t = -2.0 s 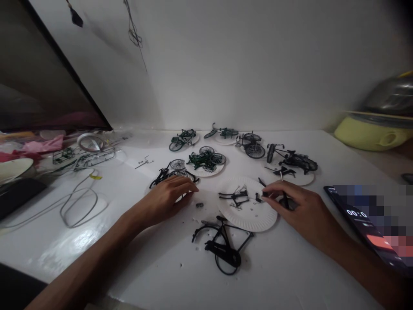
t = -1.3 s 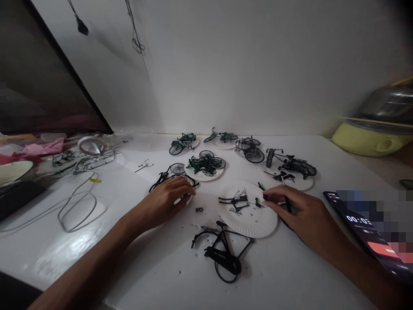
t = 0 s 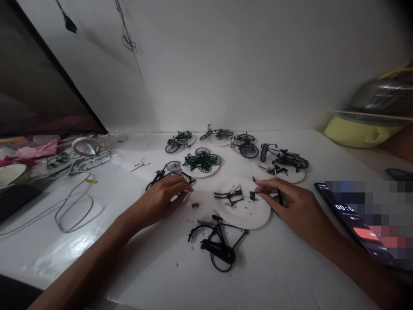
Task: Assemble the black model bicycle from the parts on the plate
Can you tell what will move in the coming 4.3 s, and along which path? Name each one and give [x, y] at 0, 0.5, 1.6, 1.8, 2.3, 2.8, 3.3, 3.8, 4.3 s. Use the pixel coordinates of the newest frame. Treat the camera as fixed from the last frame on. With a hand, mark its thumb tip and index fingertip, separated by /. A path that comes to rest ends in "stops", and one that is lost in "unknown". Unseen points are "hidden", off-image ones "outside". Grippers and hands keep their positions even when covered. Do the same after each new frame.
curved black model mudguard: [225, 195] [225, 195] [225, 186] [227, 187] [232, 190] [231, 191] [233, 195] [235, 197] [234, 198]
left hand: [187, 194]/[195, 192] [215, 198]/[220, 194] [216, 183]/[226, 179] [220, 185]/[227, 181] [225, 190]/[228, 188] [220, 189]/[232, 186] [225, 194]/[230, 192] [229, 197]/[230, 194] [230, 197]/[230, 196]

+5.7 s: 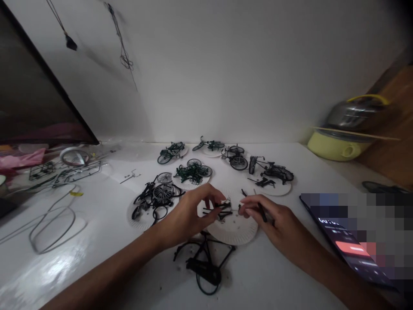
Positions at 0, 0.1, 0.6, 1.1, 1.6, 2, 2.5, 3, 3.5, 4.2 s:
small black screwdriver: [261, 209] [270, 212] [283, 196] [286, 203] [277, 210] stops
black spoked model wheel: hidden hidden [290, 237] [290, 237] [290, 237] [284, 232] [257, 270] stops
white paper plate of small parts: [232, 219] [232, 219] [232, 219] [232, 219] [232, 219] [232, 219] [232, 219] [229, 215] [227, 208] [229, 210]
short black plastic stem piece: [223, 204] [213, 198] [203, 188] [182, 193] [184, 200] [186, 205] [188, 210] stops
left hand: [221, 212]/[226, 203] [217, 203]/[222, 193] [203, 194]/[205, 191] [184, 193]/[184, 196] [186, 199]/[188, 195] [190, 207]/[195, 205] [194, 213]/[197, 211] [195, 215]/[199, 214] [196, 215]/[199, 214] [194, 215]/[194, 214]
right hand: [247, 210]/[241, 205] [254, 205]/[246, 205] [266, 193]/[266, 200] [279, 205]/[273, 207] [285, 234]/[271, 205] [282, 239]/[265, 217] [256, 285]/[231, 256] [247, 252]/[233, 256] [247, 230]/[236, 233] [234, 244]/[224, 253]

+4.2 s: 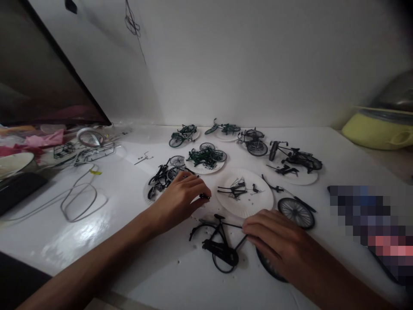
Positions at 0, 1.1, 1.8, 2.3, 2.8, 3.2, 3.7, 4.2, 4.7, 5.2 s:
black model front fork: [272, 186] [272, 186] [272, 186] [272, 186] [272, 186] [272, 186] [278, 189] [255, 180] [239, 214] [238, 219]
curved black model mudguard: [230, 190] [230, 190] [227, 195] [224, 196] [284, 171] [326, 174] [373, 175] [338, 180] [295, 194] [264, 211]
left hand: [210, 200]/[210, 199] [206, 195]/[209, 194] [204, 192]/[208, 190] [205, 194]/[209, 194] [201, 187]/[206, 186] [201, 183]/[208, 183] [282, 193]/[285, 191] [265, 180]/[265, 173] [242, 211]/[250, 203] [237, 207]/[243, 204]
right hand: [253, 231]/[242, 238] [259, 184]/[250, 186] [250, 184]/[240, 186] [236, 196]/[229, 195] [286, 182]/[286, 165] [315, 178]/[310, 178] [339, 168]/[330, 167] [318, 177]/[312, 168] [285, 199]/[269, 191] [275, 214]/[266, 208]

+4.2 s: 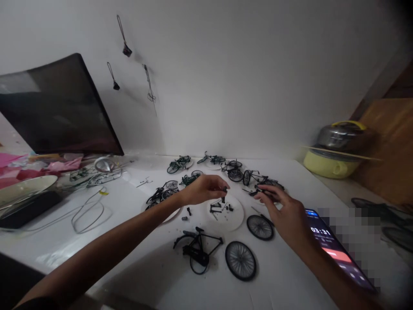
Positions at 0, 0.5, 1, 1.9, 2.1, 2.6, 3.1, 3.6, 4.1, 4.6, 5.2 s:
black model front fork: [223, 197] [208, 220] [206, 222] [211, 217] [213, 225] [208, 230] [215, 244] [216, 257] [217, 255] [217, 234] [214, 238]
curved black model mudguard: [255, 192] [232, 199] [218, 212] [214, 210] [214, 214] [211, 217] [204, 238] [204, 255] [205, 254] [207, 228] [207, 228]
left hand: [226, 196]/[228, 191] [207, 215]/[214, 210] [204, 211]/[208, 210] [205, 213]/[210, 209] [204, 214]/[209, 213] [204, 213]/[207, 222] [208, 231]/[212, 239] [202, 244]/[212, 254] [209, 245]/[214, 249] [210, 245]/[214, 232] [212, 232]/[218, 231]
right hand: [259, 194]/[258, 189] [237, 208]/[230, 204] [231, 219]/[226, 216] [237, 218]/[224, 215] [239, 222]/[225, 214] [234, 218]/[227, 220] [220, 238]/[218, 237] [217, 252]/[220, 255] [222, 247]/[220, 248] [225, 231]/[222, 234] [220, 238]/[220, 236]

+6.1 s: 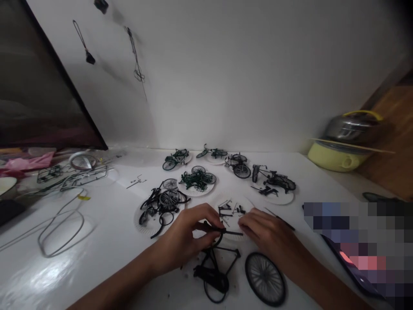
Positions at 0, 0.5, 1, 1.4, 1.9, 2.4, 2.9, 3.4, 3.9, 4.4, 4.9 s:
black model front fork: [214, 229] [218, 237] [231, 250] [233, 254] [231, 253] [224, 229] [238, 249] [237, 256] [233, 247] [234, 258] [235, 259]
curved black model mudguard: [231, 232] [239, 239] [245, 259] [230, 247] [240, 245] [232, 213] [235, 237] [231, 253] [239, 236] [238, 237] [241, 240]
left hand: [221, 234]/[224, 231] [225, 238]/[229, 233] [233, 251]/[238, 243] [231, 242]/[234, 227] [231, 250]/[237, 235] [227, 228]/[237, 250] [231, 240]/[225, 271] [233, 242]/[233, 248] [233, 240]/[240, 236] [232, 250]/[239, 244] [232, 250]/[241, 249]
right hand: [244, 225]/[243, 234] [251, 235]/[265, 240] [255, 255]/[270, 268] [242, 242]/[260, 249] [248, 255]/[255, 263] [247, 238]/[261, 241] [265, 254]/[278, 260] [262, 242]/[281, 252] [263, 256]/[276, 259] [257, 253]/[268, 263] [257, 248]/[275, 258]

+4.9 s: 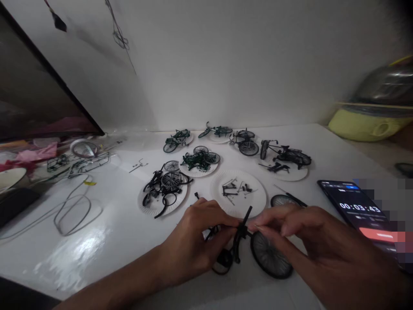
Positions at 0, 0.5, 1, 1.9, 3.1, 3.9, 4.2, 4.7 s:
small black screwdriver: [293, 197] [293, 197] [293, 197] [294, 193] [274, 215] stops
black model front fork: [239, 238] [239, 241] [239, 247] [230, 223] [229, 218] stops
curved black model mudguard: [246, 219] [248, 224] [250, 231] [236, 209] [234, 199] stops
left hand: [235, 229]/[246, 228] [236, 234]/[250, 236] [236, 239]/[250, 239] [226, 216]/[234, 216] [225, 212]/[234, 207] stops
right hand: [264, 228]/[286, 240] [259, 238]/[281, 248] [250, 231]/[265, 228] [293, 192]/[287, 187] [259, 216]/[259, 220] stops

